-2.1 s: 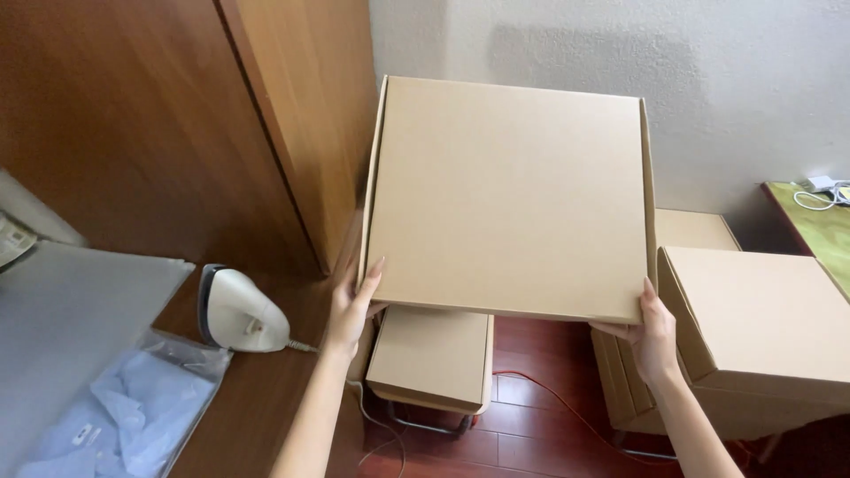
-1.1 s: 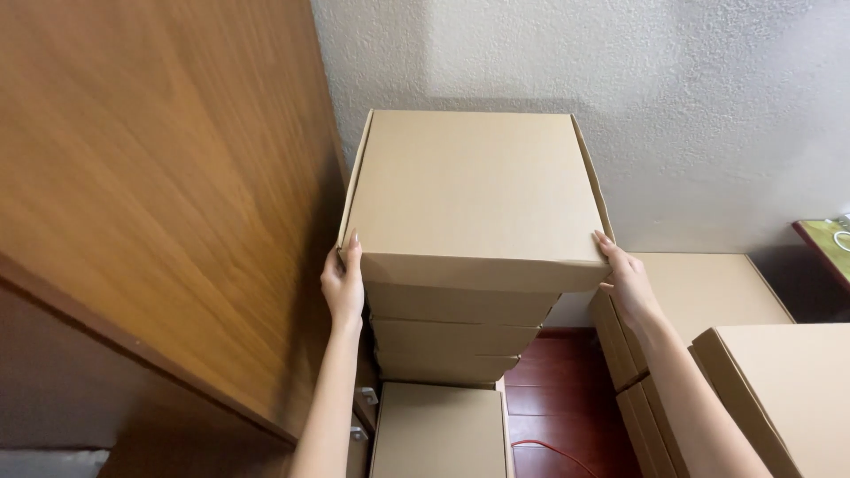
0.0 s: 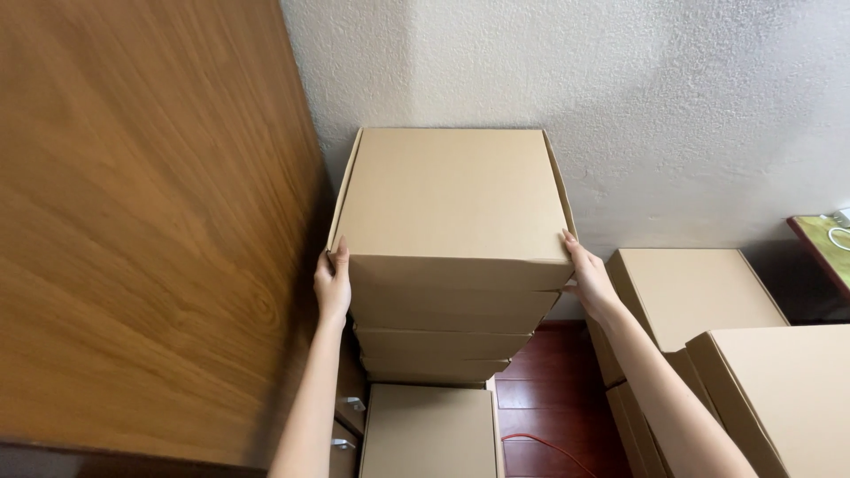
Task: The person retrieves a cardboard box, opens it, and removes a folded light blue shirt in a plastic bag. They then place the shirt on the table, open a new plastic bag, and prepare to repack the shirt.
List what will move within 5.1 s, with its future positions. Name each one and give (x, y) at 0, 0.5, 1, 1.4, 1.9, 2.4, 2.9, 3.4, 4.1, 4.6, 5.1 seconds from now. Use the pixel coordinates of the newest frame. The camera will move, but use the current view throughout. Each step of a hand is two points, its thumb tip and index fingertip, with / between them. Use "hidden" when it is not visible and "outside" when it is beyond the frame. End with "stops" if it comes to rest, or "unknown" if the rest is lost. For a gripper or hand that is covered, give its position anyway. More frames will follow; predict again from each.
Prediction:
left hand: (342, 241)/(330, 248) (315, 236)/(311, 221) (374, 297)/(363, 284) (370, 433)/(356, 442) outside outside outside outside outside unknown
right hand: (566, 234)/(562, 229) (616, 249)/(608, 234) (646, 303)/(640, 298) (696, 420)/(701, 469) outside outside outside outside outside outside outside

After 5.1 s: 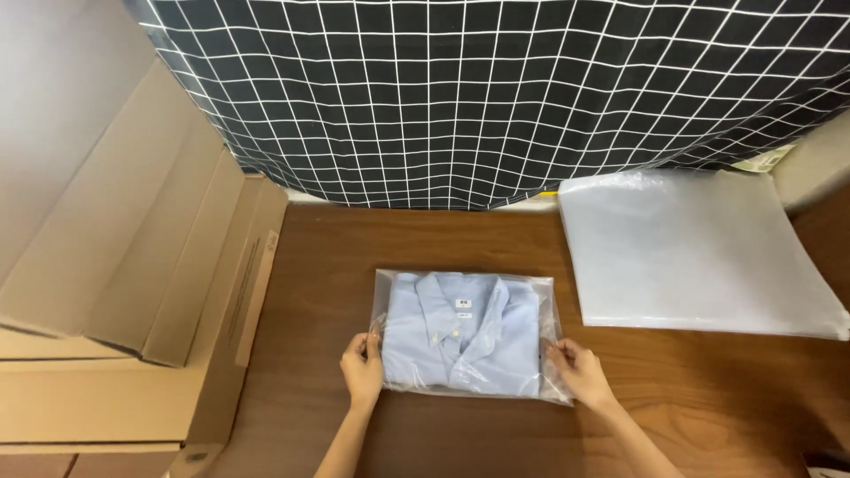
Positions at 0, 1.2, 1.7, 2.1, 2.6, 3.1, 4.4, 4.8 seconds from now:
folded light blue shirt: (462, 333) (445, 276) (439, 301) (421, 308) (429, 303) (414, 307) (468, 268) (467, 269)
clear plastic zip bag: (469, 335) (447, 281) (438, 310) (416, 314) (425, 312) (409, 308) (464, 269) (462, 267)
left hand: (371, 336)/(379, 344) (363, 354)/(364, 338) (333, 394)/(337, 385) (333, 403)/(339, 399) (441, 378)/(447, 389) (338, 367)/(334, 378) (385, 290)/(380, 297) (384, 322)/(378, 298)
right hand: (551, 349)/(553, 362) (519, 322)/(517, 327) (404, 379)/(401, 382) (358, 382)/(349, 377) (488, 331)/(473, 327) (515, 310)/(520, 305) (557, 310)/(563, 310) (549, 324)/(550, 299)

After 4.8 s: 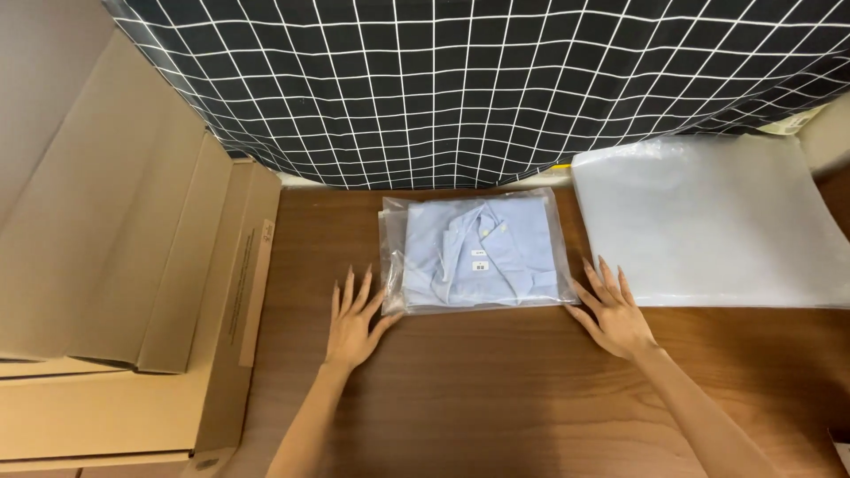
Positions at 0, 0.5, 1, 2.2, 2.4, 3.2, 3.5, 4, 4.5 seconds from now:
folded light blue shirt: (479, 252) (481, 247) (482, 205) (478, 252) (481, 257) stops
clear plastic zip bag: (475, 252) (477, 247) (483, 220) (498, 325) (500, 336) (508, 354) (495, 347) (494, 346) (499, 331)
left hand: (395, 315)/(387, 288) (401, 299)/(407, 295) (388, 205)/(391, 214) (400, 362)/(403, 346) (399, 388)/(407, 364) (385, 440)/(410, 420) (393, 443)/(395, 420) (460, 447)/(458, 419) (467, 433)/(462, 430)
right hand: (570, 309)/(569, 282) (568, 287)/(561, 282) (585, 199)/(578, 222) (615, 323)/(569, 340) (645, 335)/(583, 364) (589, 427)/(556, 412) (531, 434)/(515, 426) (521, 419)/(516, 439) (521, 466)/(498, 473)

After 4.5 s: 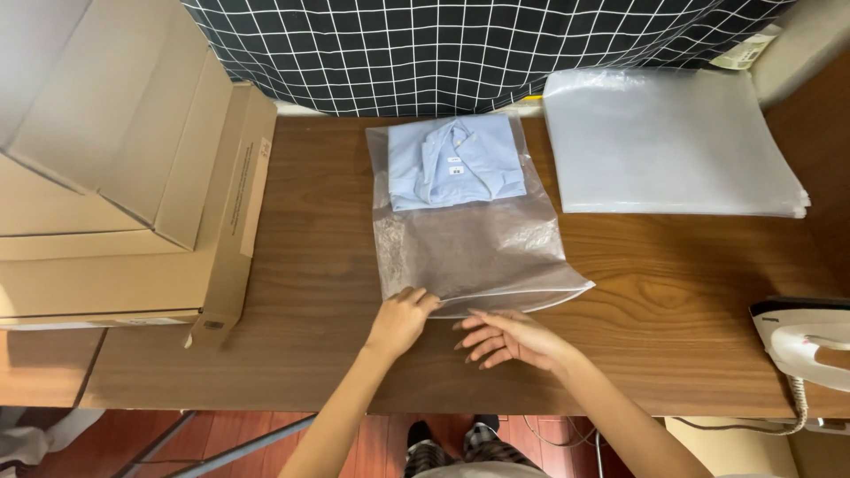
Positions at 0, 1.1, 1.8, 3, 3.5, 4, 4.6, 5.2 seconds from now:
folded light blue shirt: (454, 162) (454, 162) (453, 167) (446, 176) (465, 212) (499, 229) (560, 250) (608, 269)
clear plastic zip bag: (465, 216) (497, 227) (492, 228) (500, 235) (516, 270) (472, 245) (460, 249) (474, 242)
left hand: (436, 307)/(433, 307) (429, 272)/(427, 259) (427, 256)/(426, 256) (376, 196)/(375, 199) (414, 167)/(410, 174) (350, 171)/(352, 172) (341, 176)/(339, 184) (367, 169)/(366, 178)
right hand: (476, 310)/(459, 326) (523, 244)/(522, 236) (496, 195)/(491, 200) (473, 161)/(482, 174) (508, 196)/(515, 199) (540, 209)/(540, 215) (605, 238)/(607, 244) (656, 262)/(658, 267)

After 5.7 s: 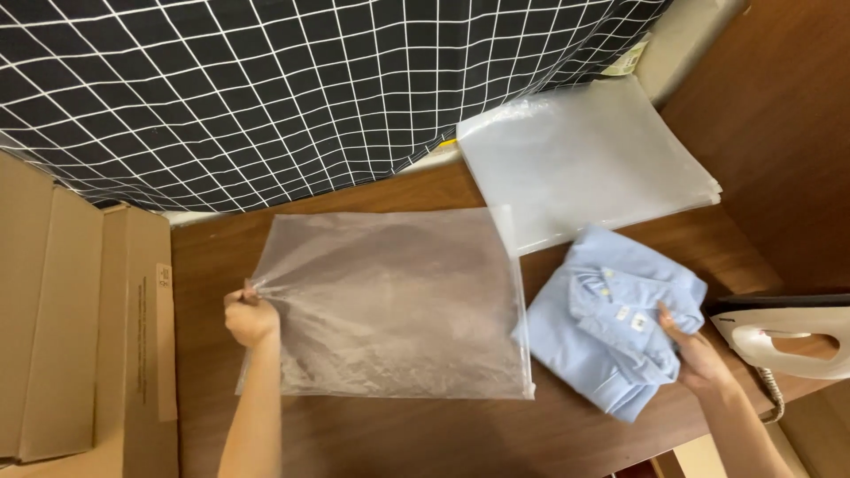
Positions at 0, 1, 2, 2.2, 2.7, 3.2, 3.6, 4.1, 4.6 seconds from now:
folded light blue shirt: (614, 320) (625, 343) (635, 339) stops
clear plastic zip bag: (392, 304) (379, 304) (334, 303) (325, 303) (327, 314) (330, 315) (331, 325) (322, 337) (320, 341)
left hand: (245, 284)/(244, 295) (405, 337)/(373, 305) (342, 388)/(334, 391) (362, 421)/(393, 448) (389, 429)/(403, 440) (386, 443)/(406, 453) outside outside outside/(328, 475)
right hand: (662, 317)/(651, 301) (668, 320)/(690, 285) (422, 344)/(427, 356) (406, 352)/(411, 368) (394, 418)/(410, 434) (394, 428)/(411, 445) (448, 345)/(455, 356) (486, 314)/(476, 346) (470, 346)/(465, 357)

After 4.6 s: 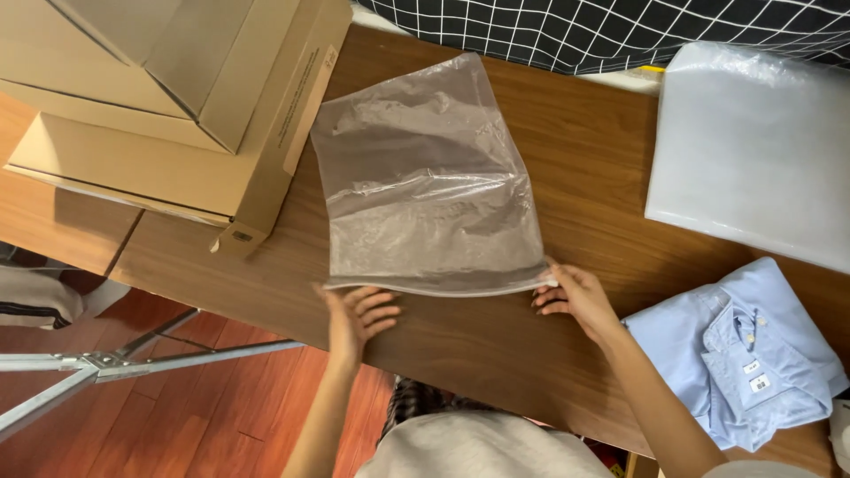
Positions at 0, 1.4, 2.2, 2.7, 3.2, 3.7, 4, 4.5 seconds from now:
clear plastic zip bag: (426, 183) (412, 193) (414, 194) (430, 194) (462, 186) (489, 180) (492, 177) (481, 176)
left hand: (317, 289)/(378, 287) (508, 304)/(520, 315) (502, 308)/(514, 311) (454, 296)/(466, 308) (402, 296)/(412, 308) (377, 291)/(392, 303) (378, 285)/(401, 287) (437, 279)/(441, 291)
right hand: (553, 265)/(540, 273) (515, 299)/(514, 313) (520, 303)/(507, 304) (532, 294)/(526, 307) (580, 290)/(577, 305) (616, 276)/(617, 301) (634, 251)/(594, 269) (564, 283)/(558, 284)

